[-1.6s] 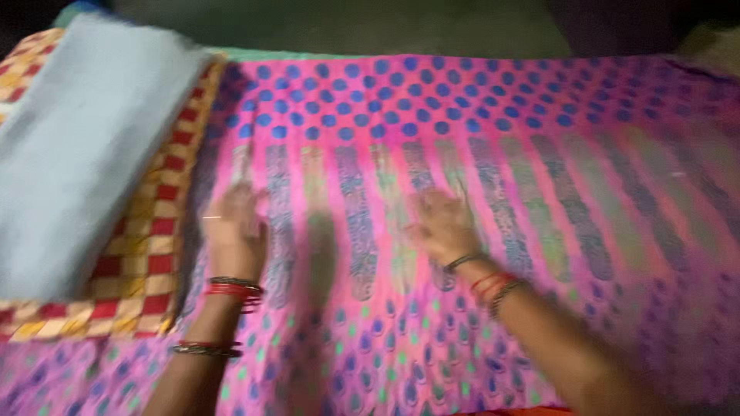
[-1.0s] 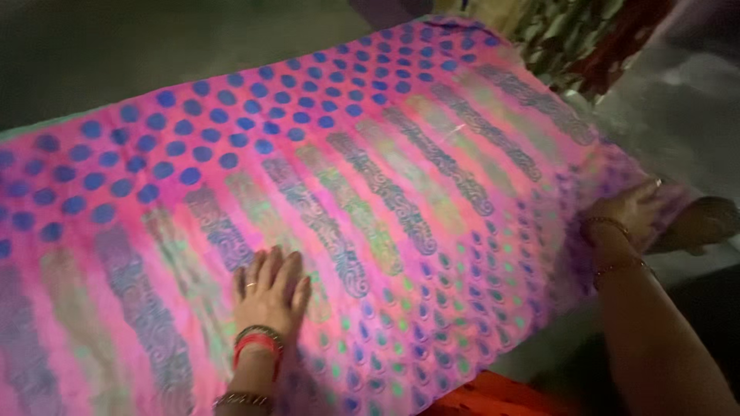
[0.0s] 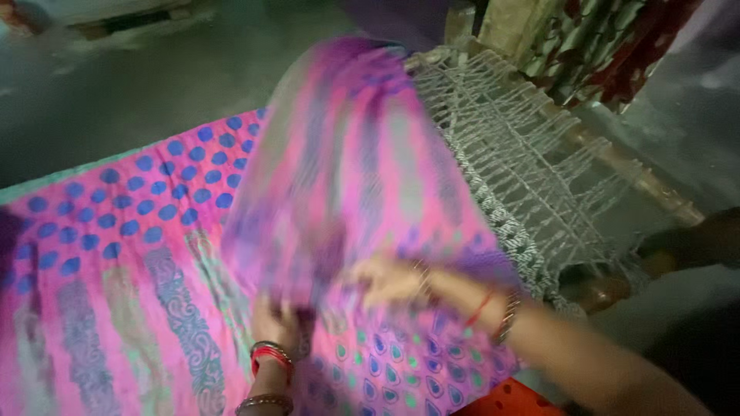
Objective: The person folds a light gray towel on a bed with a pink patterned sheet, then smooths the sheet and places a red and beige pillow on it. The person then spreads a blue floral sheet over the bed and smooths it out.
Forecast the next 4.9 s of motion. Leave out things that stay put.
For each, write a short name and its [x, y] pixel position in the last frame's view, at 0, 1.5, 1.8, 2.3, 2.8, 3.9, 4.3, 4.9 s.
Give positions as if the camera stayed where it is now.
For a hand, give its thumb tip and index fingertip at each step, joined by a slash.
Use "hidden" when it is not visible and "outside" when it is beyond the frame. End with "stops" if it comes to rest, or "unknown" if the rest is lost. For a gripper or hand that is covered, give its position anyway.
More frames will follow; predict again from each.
pink patterned sheet: [214, 306] [229, 301] [230, 307] [217, 315] [227, 308] [262, 272] [241, 279] [289, 244]
left hand: [309, 293]/[287, 269] [284, 290]/[285, 278] [362, 340]/[367, 329] [241, 359]/[211, 313] [239, 361]/[227, 334] [252, 346]/[243, 309] [345, 292]/[343, 262] [383, 258]/[377, 227]
right hand: [369, 305]/[345, 284] [402, 246]/[400, 246] [371, 254]/[376, 238] [286, 396]/[264, 313] outside [453, 244]/[458, 230] [503, 214]/[517, 198] [536, 193]/[557, 175]

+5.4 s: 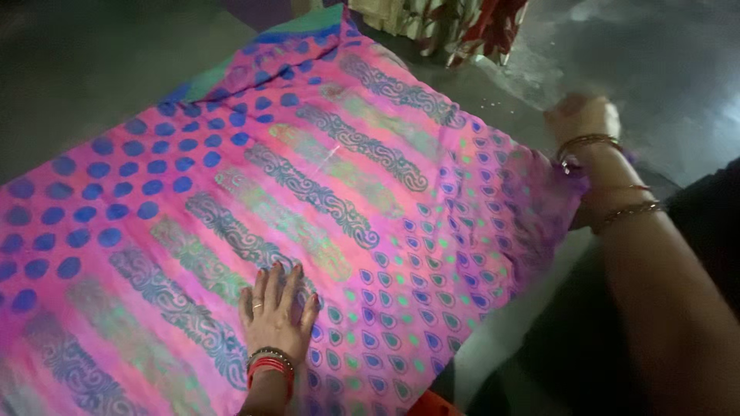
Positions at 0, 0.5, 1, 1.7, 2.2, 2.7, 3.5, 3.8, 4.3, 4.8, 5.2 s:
pink patterned sheet: [197, 312] [199, 308] [196, 305] [194, 311] [118, 410] [141, 400] [134, 399] [146, 381] [125, 379] [123, 369] [123, 365]
left hand: [314, 300]/[295, 266] [318, 298]/[298, 264] [318, 297]/[299, 264] [332, 294]/[311, 263] [236, 339]/[203, 308] outside [210, 358]/[171, 327] [220, 308]/[189, 280] [214, 295]/[190, 271] [220, 293]/[197, 267] [225, 294]/[203, 269]
right hand: [559, 110]/[568, 122] [541, 171]/[551, 165] [618, 135]/[612, 120] [326, 265]/[316, 235] [335, 226]/[336, 192] [263, 275]/[258, 241] [307, 230]/[304, 191] [335, 162]/[340, 127] [357, 210]/[348, 198] [321, 159]/[323, 108] [297, 187]/[295, 174]

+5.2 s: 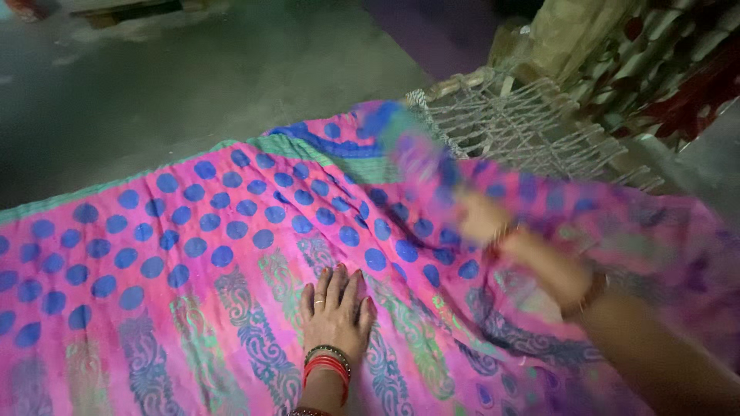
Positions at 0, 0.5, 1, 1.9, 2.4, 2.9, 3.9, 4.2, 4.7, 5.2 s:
pink patterned sheet: [260, 324] [270, 321] [271, 322] [275, 323] [273, 317] [271, 318] [274, 300] [272, 300] [265, 311] [268, 305]
right hand: [451, 218]/[450, 205] [431, 311]/[432, 232] [444, 289]/[449, 208] [443, 239]/[440, 201] [581, 30]/[591, 16] [527, 198]/[534, 173] [606, 198]/[638, 182] [600, 199]/[634, 177] [737, 162]/outside [701, 232]/[730, 219]

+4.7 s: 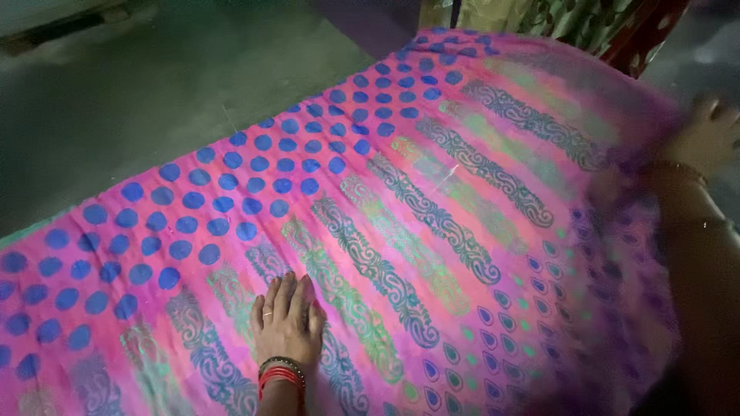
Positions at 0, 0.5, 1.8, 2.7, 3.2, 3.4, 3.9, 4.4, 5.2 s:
pink patterned sheet: [237, 329] [238, 323] [244, 318] [244, 318] [244, 318] [244, 318] [243, 321] [250, 325] [258, 338]
left hand: [315, 307]/[301, 276] [317, 302]/[308, 270] outside outside outside outside outside outside outside
right hand: [676, 133]/[710, 101] [648, 204]/[674, 189] [293, 405]/[268, 369] outside outside outside outside outside outside

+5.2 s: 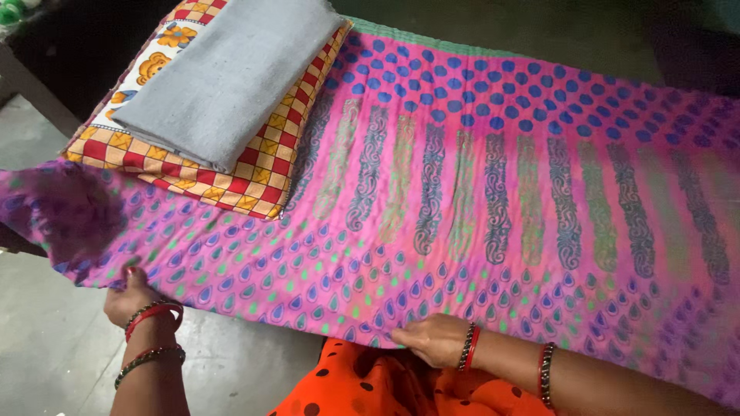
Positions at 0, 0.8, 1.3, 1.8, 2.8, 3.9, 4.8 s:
pink patterned sheet: [468, 214] [495, 227] [494, 217] [448, 195] [471, 186] [431, 188] [438, 209]
left hand: [136, 270]/[134, 266] [92, 218]/[62, 232] [75, 232]/[56, 239] [470, 178]/[476, 166] [610, 325]/[638, 300] [595, 289]/[604, 285] [425, 186]/[415, 156]
right hand: [413, 348]/[398, 339] [417, 311]/[411, 300] [480, 272]/[471, 259] [694, 319]/[695, 311] outside outside [562, 183]/[575, 169]

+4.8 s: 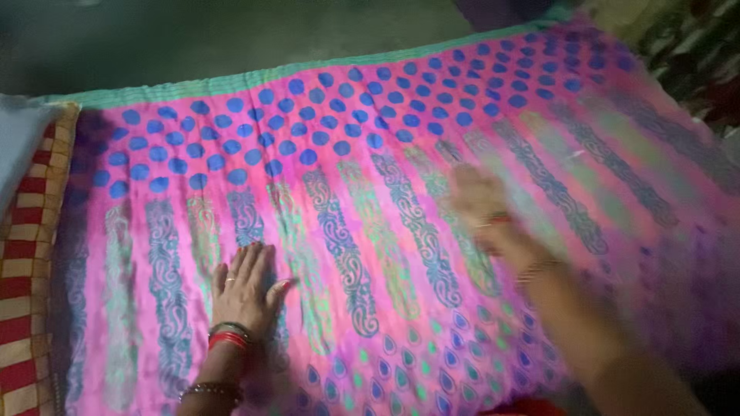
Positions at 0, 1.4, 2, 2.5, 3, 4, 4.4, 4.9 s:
pink patterned sheet: [341, 248] [337, 235] [313, 241] [321, 228] [342, 228] [344, 234] [339, 228] [339, 228]
left hand: [289, 280]/[265, 244] [425, 237]/[418, 209] [460, 219]/[449, 189] [460, 220]/[451, 188] [465, 228]/[458, 191] [230, 331]/[199, 285] [210, 348]/[163, 289] [58, 291]/[68, 313]
right hand: [449, 204]/[457, 184] [536, 175]/[532, 159] [711, 173]/outside [609, 160]/[629, 142] [611, 176]/[640, 159] [351, 265]/[327, 219] [343, 294]/[295, 240] [353, 286]/[311, 237]

